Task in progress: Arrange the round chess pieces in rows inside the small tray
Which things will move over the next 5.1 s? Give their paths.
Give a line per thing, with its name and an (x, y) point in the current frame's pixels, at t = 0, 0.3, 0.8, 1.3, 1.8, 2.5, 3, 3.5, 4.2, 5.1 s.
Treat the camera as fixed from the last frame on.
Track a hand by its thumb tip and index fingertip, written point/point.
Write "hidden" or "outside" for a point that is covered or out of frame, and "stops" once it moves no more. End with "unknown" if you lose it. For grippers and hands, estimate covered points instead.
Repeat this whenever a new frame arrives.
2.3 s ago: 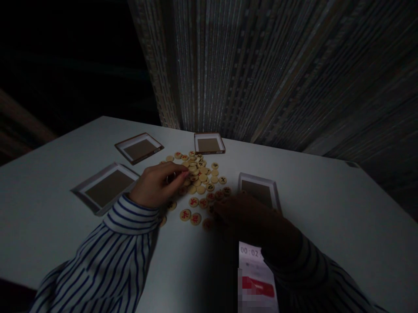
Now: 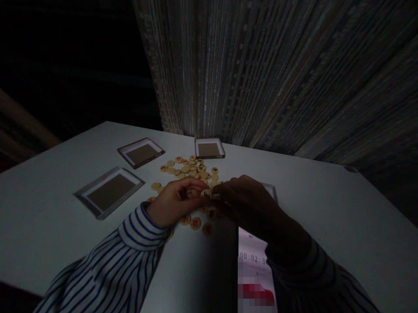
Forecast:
round wooden chess piece with black character: (207, 193) (205, 194) (209, 196) (210, 195) (206, 187) (209, 190) (213, 193) (215, 195) (227, 191) (240, 191)
left hand: (208, 201)/(207, 190) (207, 199)/(206, 191) (207, 200)/(209, 195) (207, 199)/(212, 190) (207, 189)/(204, 183) (209, 193)/(208, 185) (212, 196)/(209, 189) (215, 196)/(211, 188) (204, 182)/(199, 177) (198, 189)/(199, 179)
right hand: (215, 201)/(216, 197) (217, 204)/(216, 200) (224, 201)/(226, 203) (229, 199)/(231, 201) (232, 194)/(230, 192) (230, 196)/(224, 192) (220, 202)/(215, 196) (219, 202)/(216, 197) (233, 197)/(227, 190) (246, 195)/(245, 193)

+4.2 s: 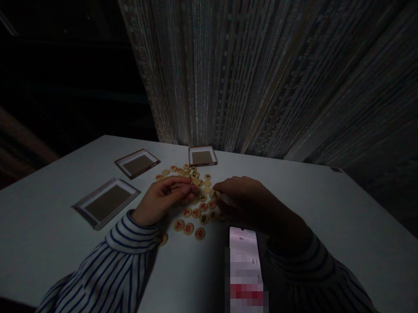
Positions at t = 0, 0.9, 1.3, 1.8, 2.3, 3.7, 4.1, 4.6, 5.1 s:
round wooden chess piece with black character: (216, 195) (228, 195) (230, 196) (246, 195) (248, 194) hidden hidden hidden hidden
left hand: (193, 188)/(190, 183) (188, 195)/(190, 186) (183, 188)/(184, 181) (206, 186)/(208, 181) (222, 187)/(224, 182) (228, 200)/(231, 205) stops
right hand: (220, 200)/(216, 194) (232, 198)/(232, 196) (234, 201)/(232, 194) (251, 198)/(248, 196) (253, 196)/(248, 193) (249, 200)/(242, 199) (247, 200)/(243, 203) (245, 201)/(243, 205) (247, 202)/(242, 206)

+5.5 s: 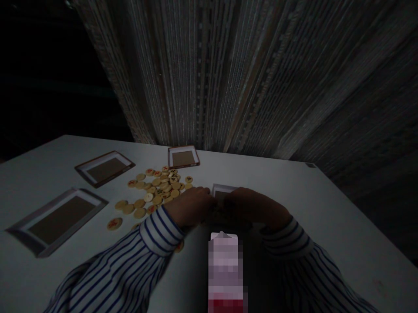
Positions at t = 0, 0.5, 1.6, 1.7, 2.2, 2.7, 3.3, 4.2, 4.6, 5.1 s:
left hand: (207, 206)/(211, 209) (209, 205)/(212, 210) (200, 177)/(198, 182) (198, 175)/(197, 178) (196, 182)/(194, 184) (157, 181)/(162, 178) (138, 183)/(142, 177) (162, 200)/(164, 197) stops
right hand: (229, 205)/(221, 207) (230, 205)/(223, 210) (230, 192)/(230, 197) (229, 192)/(230, 197) (228, 192)/(227, 197) (225, 191)/(224, 195) (202, 177)/(199, 175) (191, 190)/(191, 190) stops

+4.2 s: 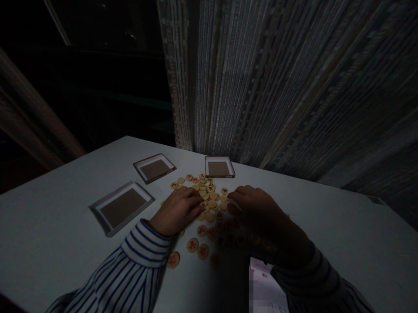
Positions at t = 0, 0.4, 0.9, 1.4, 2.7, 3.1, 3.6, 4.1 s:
round wooden chess piece with red character: hidden hidden hidden hidden (189, 193) (185, 198) (174, 196) (186, 212)
left hand: (202, 207)/(203, 204) (203, 207)/(203, 206) (203, 205)/(202, 206) (203, 202)/(201, 205) (188, 189)/(188, 190) (184, 197)/(186, 196) (174, 196)/(176, 194) (185, 211)/(191, 212)

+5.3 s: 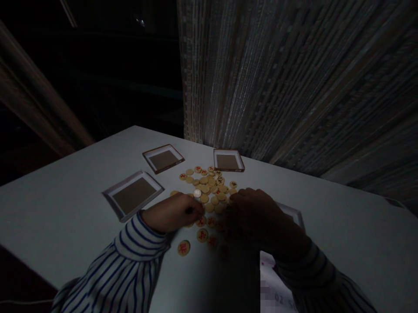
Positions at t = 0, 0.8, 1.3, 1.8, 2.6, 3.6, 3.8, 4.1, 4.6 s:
round wooden chess piece with red character: hidden hidden hidden hidden (231, 189) (248, 185) (248, 186) (248, 187) (244, 187)
left hand: (200, 215)/(202, 224) (197, 192)/(199, 192) (191, 180)/(192, 178) stops
right hand: (235, 208)/(237, 208) (223, 205)/(222, 199) (224, 202)/(220, 196) (230, 200)/(226, 196) (231, 193)/(226, 189) (246, 189)/(246, 183) (247, 188)/(243, 181) (248, 189)/(242, 183) (244, 189)/(243, 188)

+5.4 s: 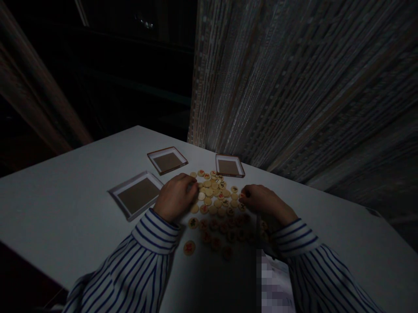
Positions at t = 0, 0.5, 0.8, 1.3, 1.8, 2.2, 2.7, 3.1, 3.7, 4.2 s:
round wooden chess piece with black character: hidden hidden hidden hidden hidden hidden (226, 194) (224, 197) (230, 207) (263, 217)
left hand: (197, 184)/(197, 184) (197, 184)/(197, 184) (196, 183)/(197, 184) (197, 184)/(197, 184) (197, 184)/(198, 184) (198, 184)/(198, 185) (207, 188)/(209, 187) (219, 198)/(220, 196) (230, 209)/(228, 204) (264, 216)/(260, 211)
right hand: (242, 197)/(243, 197) (232, 205)/(230, 198) (228, 205)/(227, 199) (227, 204)/(227, 201) (228, 205)/(227, 201) (228, 204)/(226, 199) (228, 201)/(228, 191) (222, 201)/(223, 192) (229, 213)/(228, 204) (265, 224)/(260, 212)

